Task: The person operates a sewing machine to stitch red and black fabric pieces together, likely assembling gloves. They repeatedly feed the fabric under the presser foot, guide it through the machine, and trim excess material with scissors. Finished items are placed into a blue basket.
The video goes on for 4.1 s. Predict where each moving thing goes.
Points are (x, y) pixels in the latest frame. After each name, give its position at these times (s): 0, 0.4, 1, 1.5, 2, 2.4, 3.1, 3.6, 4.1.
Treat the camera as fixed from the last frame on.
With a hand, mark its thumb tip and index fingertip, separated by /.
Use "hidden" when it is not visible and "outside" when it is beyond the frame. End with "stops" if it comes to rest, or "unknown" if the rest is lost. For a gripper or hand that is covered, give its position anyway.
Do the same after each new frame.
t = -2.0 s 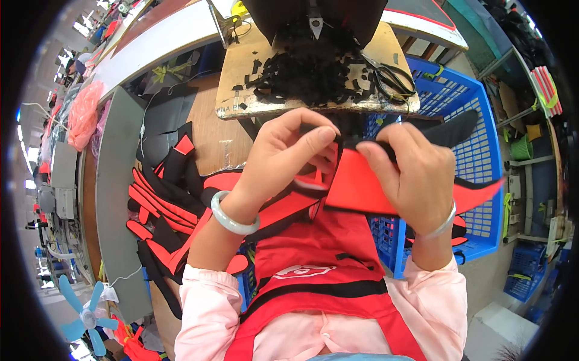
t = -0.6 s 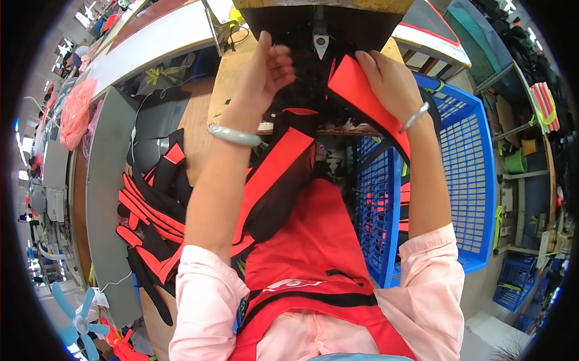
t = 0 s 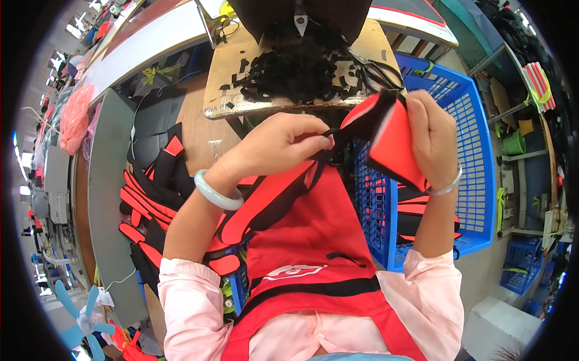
stack of red and black fabric pieces: (396, 144) (371, 200) (359, 117) (343, 78) (364, 83) (336, 185) (288, 272) (297, 322) (313, 321)
curved red fabric piece with black trim: (262, 199) (259, 213) (247, 170) (248, 113) (238, 119) (254, 163) (207, 234) (167, 322) hidden
long curved black fabric piece: hidden hidden (280, 182) (277, 158) (283, 147) (287, 169) (189, 188) (99, 275) (273, 307)
left hand: (325, 143)/(323, 145) (316, 157)/(318, 158) (290, 80)/(290, 84) (289, 43)/(288, 53) (276, 51)/(274, 59) (286, 111)/(276, 108) (167, 138)/(152, 140) unknown
right hand: (410, 102)/(404, 105) (355, 160)/(344, 144) (341, 75)/(358, 81) (329, 42)/(346, 54) (359, 42)/(373, 56) (337, 142)/(341, 141) (253, 246)/(253, 227) (252, 307)/(234, 296) (306, 287)/(313, 272)

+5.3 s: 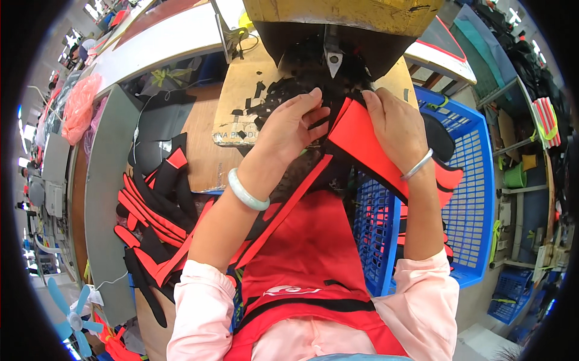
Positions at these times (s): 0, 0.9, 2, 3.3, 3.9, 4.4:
stack of red and black fabric pieces: (375, 149) (377, 124) (379, 244) (377, 115) (428, 214) (423, 239)
curved red fabric piece with black trim: hidden hidden hidden (276, 100) (231, 164) (234, 198)
long curved black fabric piece: hidden hidden hidden (340, 166) (322, 186) (333, 222)
left hand: (316, 90)/(317, 96) (290, 53)/(300, 65) (317, 212)/(324, 200) (305, 65)/(296, 68) (229, 124)/(229, 123) (229, 162)/(231, 159)
right hand: (368, 94)/(378, 108) (379, 73)/(384, 88) (381, 205)/(378, 203) (366, 70)/(376, 80) (442, 182)/(441, 181) (401, 245)/(405, 240)

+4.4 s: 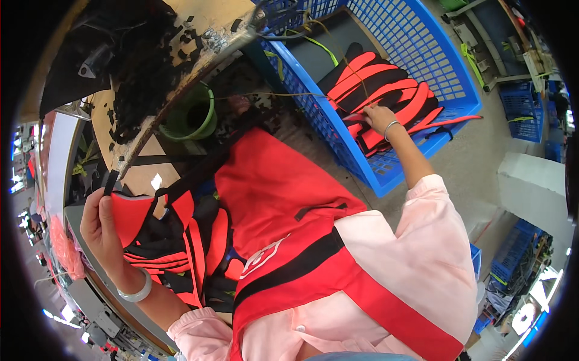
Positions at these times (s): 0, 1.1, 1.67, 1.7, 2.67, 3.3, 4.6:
curved red fabric piece with black trim: (131, 215) (253, 148) (264, 147) (265, 146) (337, 184) (303, 210) (178, 233)
long curved black fabric piece: (213, 162) hidden hidden hidden (234, 115) (188, 137) hidden
thin yellow cord: (294, 94) (282, 85) (301, 148) (301, 146) (229, 218) (227, 213) (201, 146)
left hand: (102, 199)/(108, 192) (293, 113)/(282, 84) (329, 151)/(317, 151) (331, 153)/(318, 152) (201, 355)/(227, 302) (116, 355)/(127, 330) (144, 195)/(153, 195)
right hand: (365, 118)/(366, 110) (337, 51)/(338, 46) outside outside (326, 111)/(326, 120) (325, 96)/(322, 101) outside

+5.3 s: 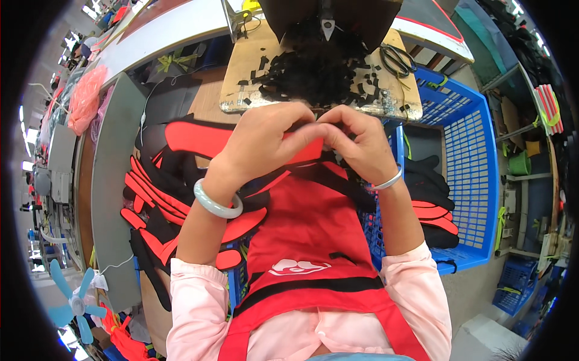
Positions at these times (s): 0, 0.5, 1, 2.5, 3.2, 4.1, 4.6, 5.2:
curved red fabric piece with black trim: (222, 143) (269, 100) (279, 72) (258, 229) (210, 222) (387, 205) (371, 104) (370, 81)
long curved black fabric piece: (339, 180) (347, 136) (342, 127) (315, 182) (286, 131) hidden hidden hidden
left hand: (313, 125)/(307, 118) (313, 75)/(308, 69) (312, 54)/(307, 49) (253, 154)/(258, 157) (183, 183)/(187, 172) (316, 192)/(320, 184) (301, 60)/(306, 71) (301, 38)/(304, 49)
right hand: (321, 132)/(320, 126) (339, 68)/(338, 69) (337, 45)/(334, 52) (271, 228)/(251, 214) (322, 205)/(283, 204) (393, 203)/(392, 179) (363, 93)/(367, 77) (359, 66)/(366, 55)

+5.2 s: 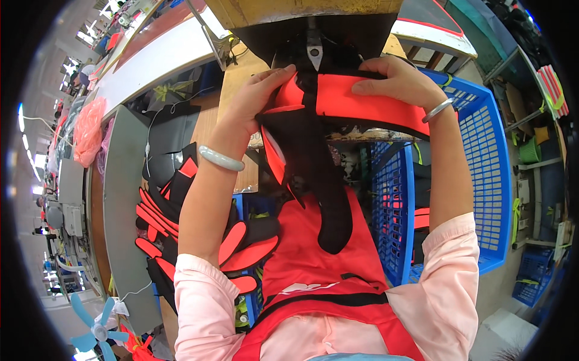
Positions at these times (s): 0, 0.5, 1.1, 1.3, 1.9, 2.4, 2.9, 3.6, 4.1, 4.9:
curved red fabric piece with black trim: (371, 103) (394, 94) (308, 269) (302, 322) (371, 184) (367, 111) (383, 100) (395, 226) (421, 297) (400, 302)
left hand: (289, 66)/(295, 74) (269, 59)/(279, 68) (282, 176)/(298, 199) (259, 209)/(297, 212) (318, 112)/(322, 115) (305, 76)/(302, 82) (281, 60)/(290, 66) (341, 212)/(354, 206) (348, 233)/(359, 226) (319, 244)/(316, 237)
right hand: (357, 88)/(364, 72) (363, 81)/(368, 61) (333, 191)/(342, 175) (340, 228)/(359, 210) (366, 145)/(369, 127) (354, 93)/(358, 82) (361, 76)/(366, 64) (402, 163)/(401, 142) (445, 265)/(446, 246) (398, 262)/(418, 232)

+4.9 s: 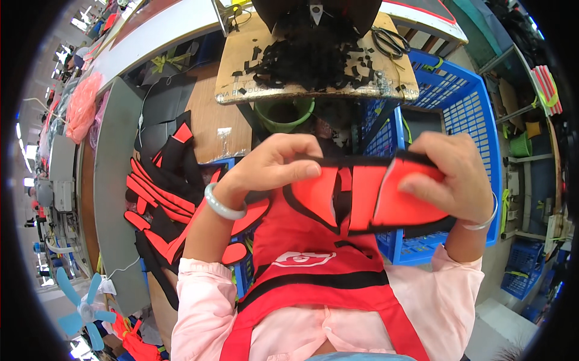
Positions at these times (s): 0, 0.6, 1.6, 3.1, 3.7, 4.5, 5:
curved red fabric piece with black trim: (412, 194) (371, 63) (425, 162) (437, 181) (437, 181) (437, 181) hidden
curved red fabric piece with black trim: (312, 194) (273, 70) (266, 113) (276, 72) (278, 58) (266, 121) (258, 130)
curved red fabric piece with black trim: hidden (312, 109) (313, 121) (321, 104) (328, 96) (323, 128) (366, 103)
left hand: (317, 171)/(313, 168) (290, 43)/(280, 48) (275, 88)/(272, 89) (302, 56)/(294, 47) (302, 37)/(295, 36) (261, 98)/(265, 92) (242, 101)/(255, 84)
right hand: (397, 186)/(414, 158) (347, 51)/(367, 49) (410, 148)/(423, 143) (327, 46)/(327, 50) (328, 29)/(326, 36) (328, 124)/(322, 110) (377, 92)/(384, 83)

